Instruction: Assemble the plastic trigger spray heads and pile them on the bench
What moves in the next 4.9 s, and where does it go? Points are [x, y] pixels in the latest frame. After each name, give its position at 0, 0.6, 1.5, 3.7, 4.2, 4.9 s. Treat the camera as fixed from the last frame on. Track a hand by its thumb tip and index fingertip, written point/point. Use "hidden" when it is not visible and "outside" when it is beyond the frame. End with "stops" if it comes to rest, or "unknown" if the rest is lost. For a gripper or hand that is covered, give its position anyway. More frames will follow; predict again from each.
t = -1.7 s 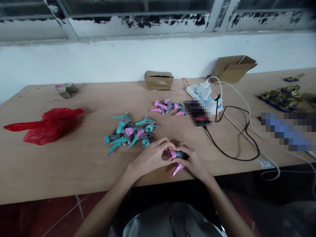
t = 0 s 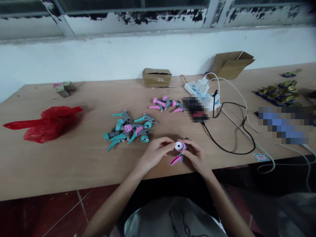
pink and grey trigger spray head: [181, 150] [182, 150] [189, 148] hidden hidden hidden
pink and grey trigger spray head: [159, 103] [159, 103] [159, 103] [159, 103] [162, 109] [167, 118]
pink and grey trigger spray head: [178, 106] [178, 106] [178, 106] [178, 106] [182, 108] [193, 128]
left hand: [176, 144]/[177, 148] [178, 146]/[180, 147] [183, 145]/[184, 146] [157, 105]/[156, 96] [178, 116]/[175, 104] [166, 123]/[169, 114]
right hand: [181, 151]/[179, 142] [181, 152]/[179, 142] [184, 148]/[183, 140] [187, 147]/[186, 143] stops

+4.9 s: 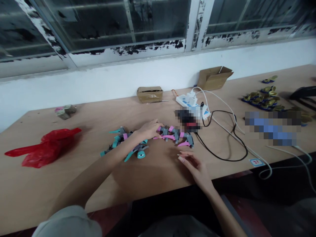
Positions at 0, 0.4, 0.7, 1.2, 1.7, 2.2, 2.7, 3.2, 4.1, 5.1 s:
pink and grey trigger spray head: [162, 132] [159, 130] [172, 158] [174, 167] [173, 170] [173, 173] [169, 169] [174, 161] [173, 165] [171, 167]
small white gasket: hidden hidden hidden hidden hidden hidden hidden [154, 153] [173, 160] hidden
left hand: [162, 136]/[164, 128] [161, 132]/[159, 127] [179, 160]/[170, 155] [173, 165]/[174, 159] [172, 167]/[172, 165] [171, 170]/[173, 166] [165, 164]/[164, 164] [155, 156]/[155, 158] [169, 161]/[168, 161] [168, 164]/[167, 167]
right hand: [182, 160]/[181, 155] [182, 161]/[181, 156] [175, 172]/[175, 150] [176, 168]/[171, 156] [172, 170]/[167, 157] [173, 172]/[165, 160] [168, 167]/[161, 158] [174, 162]/[171, 151] [173, 167]/[172, 156] [173, 168]/[170, 158]

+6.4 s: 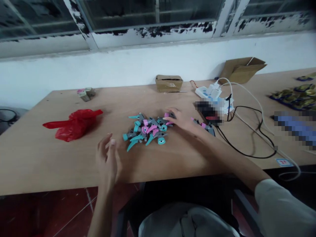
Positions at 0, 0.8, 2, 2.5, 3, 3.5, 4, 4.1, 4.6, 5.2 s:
pink and grey trigger spray head: [170, 118] [170, 112] stops
pink and grey trigger spray head: hidden hidden [195, 122] [192, 121] [185, 141] [188, 143] [190, 145] [190, 145] [190, 149] [188, 146]
bunch of teal and pink spray heads: [146, 130] [157, 126] [157, 123] stops
left hand: [114, 141]/[114, 135] [151, 116]/[148, 111] [136, 113]/[138, 113] [187, 151]/[188, 153] [182, 143]/[181, 137] [178, 144]/[179, 143] [181, 144]/[182, 142] [182, 146]/[183, 143] [182, 150]/[184, 146] [179, 148]/[185, 143]
right hand: [165, 119]/[165, 110] [167, 139]/[161, 114] [189, 129]/[187, 114] [186, 127]/[189, 113] [185, 153]/[183, 134] [182, 147]/[177, 136] [184, 153]/[183, 141] [184, 154]/[182, 143] [184, 157]/[184, 148] [182, 151]/[183, 144]

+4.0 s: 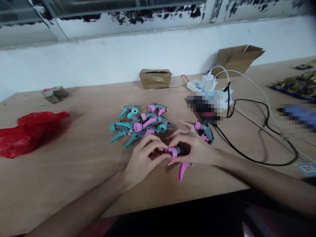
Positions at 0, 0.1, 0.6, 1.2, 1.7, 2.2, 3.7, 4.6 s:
left hand: [168, 155]/[168, 151] [169, 157]/[170, 153] [169, 163]/[172, 157] [165, 160]/[172, 153] [165, 155]/[168, 155] [162, 154]/[165, 157] [165, 157]/[165, 157] [167, 155]/[170, 155]
right hand: [172, 167]/[170, 150] [172, 169]/[170, 153] [172, 175]/[171, 160] [169, 165]/[170, 154] [169, 161]/[170, 148] [168, 161]/[171, 148] [172, 169]/[169, 150] [171, 164]/[169, 148]

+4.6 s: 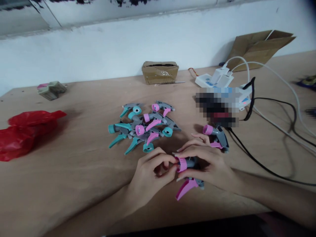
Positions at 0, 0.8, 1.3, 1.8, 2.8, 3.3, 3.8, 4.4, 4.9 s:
pink and grey trigger spray head: [189, 169] [180, 118] stops
pink and grey trigger spray head: [216, 136] [216, 136] [209, 141] [183, 171] [185, 177] [186, 180] [185, 178] [186, 169] [184, 168]
left hand: [175, 166]/[178, 166] [161, 160]/[167, 163] [164, 160]/[167, 160] [177, 171]/[170, 164] [177, 180]/[171, 161] [178, 186]/[176, 166] [173, 182]/[177, 166] [170, 168]/[170, 156] [167, 167]/[170, 170]
right hand: [179, 179]/[177, 159] [180, 111]/[179, 105] [196, 146]/[197, 135] [174, 177]/[172, 160] [177, 186]/[170, 169] [178, 191]/[166, 172] [176, 186]/[169, 169] [177, 169]/[173, 156] [175, 169]/[174, 158]

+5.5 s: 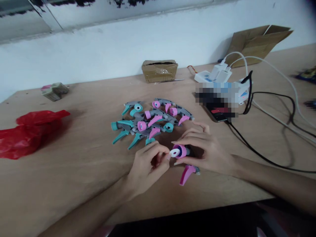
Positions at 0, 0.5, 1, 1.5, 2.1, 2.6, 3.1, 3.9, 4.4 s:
pink and grey trigger spray head: [181, 113] [181, 113] [181, 113] [181, 113] [181, 113] [181, 113] [181, 113] [181, 113] [181, 150]
pink and grey trigger spray head: [187, 157] [186, 163] [186, 163] [187, 163] [188, 161] [196, 114] [199, 112] [203, 109] [198, 117]
small white gasket: [174, 153] [178, 159] [177, 159] hidden hidden hidden hidden hidden hidden
left hand: [168, 156]/[169, 161] [175, 158]/[164, 159] [174, 162]/[174, 159] [174, 161]/[175, 161] [173, 160]/[173, 161] [166, 157]/[168, 158] [169, 159]/[169, 161] [168, 159]/[168, 161] [178, 163]/[175, 148]
right hand: [177, 163]/[174, 147] [177, 170]/[174, 153] [177, 171]/[174, 154] [175, 172]/[176, 157] [177, 171]/[175, 156] [187, 117]/[185, 111] [182, 128]/[177, 120] [196, 108]/[189, 107] [180, 137]/[173, 140]

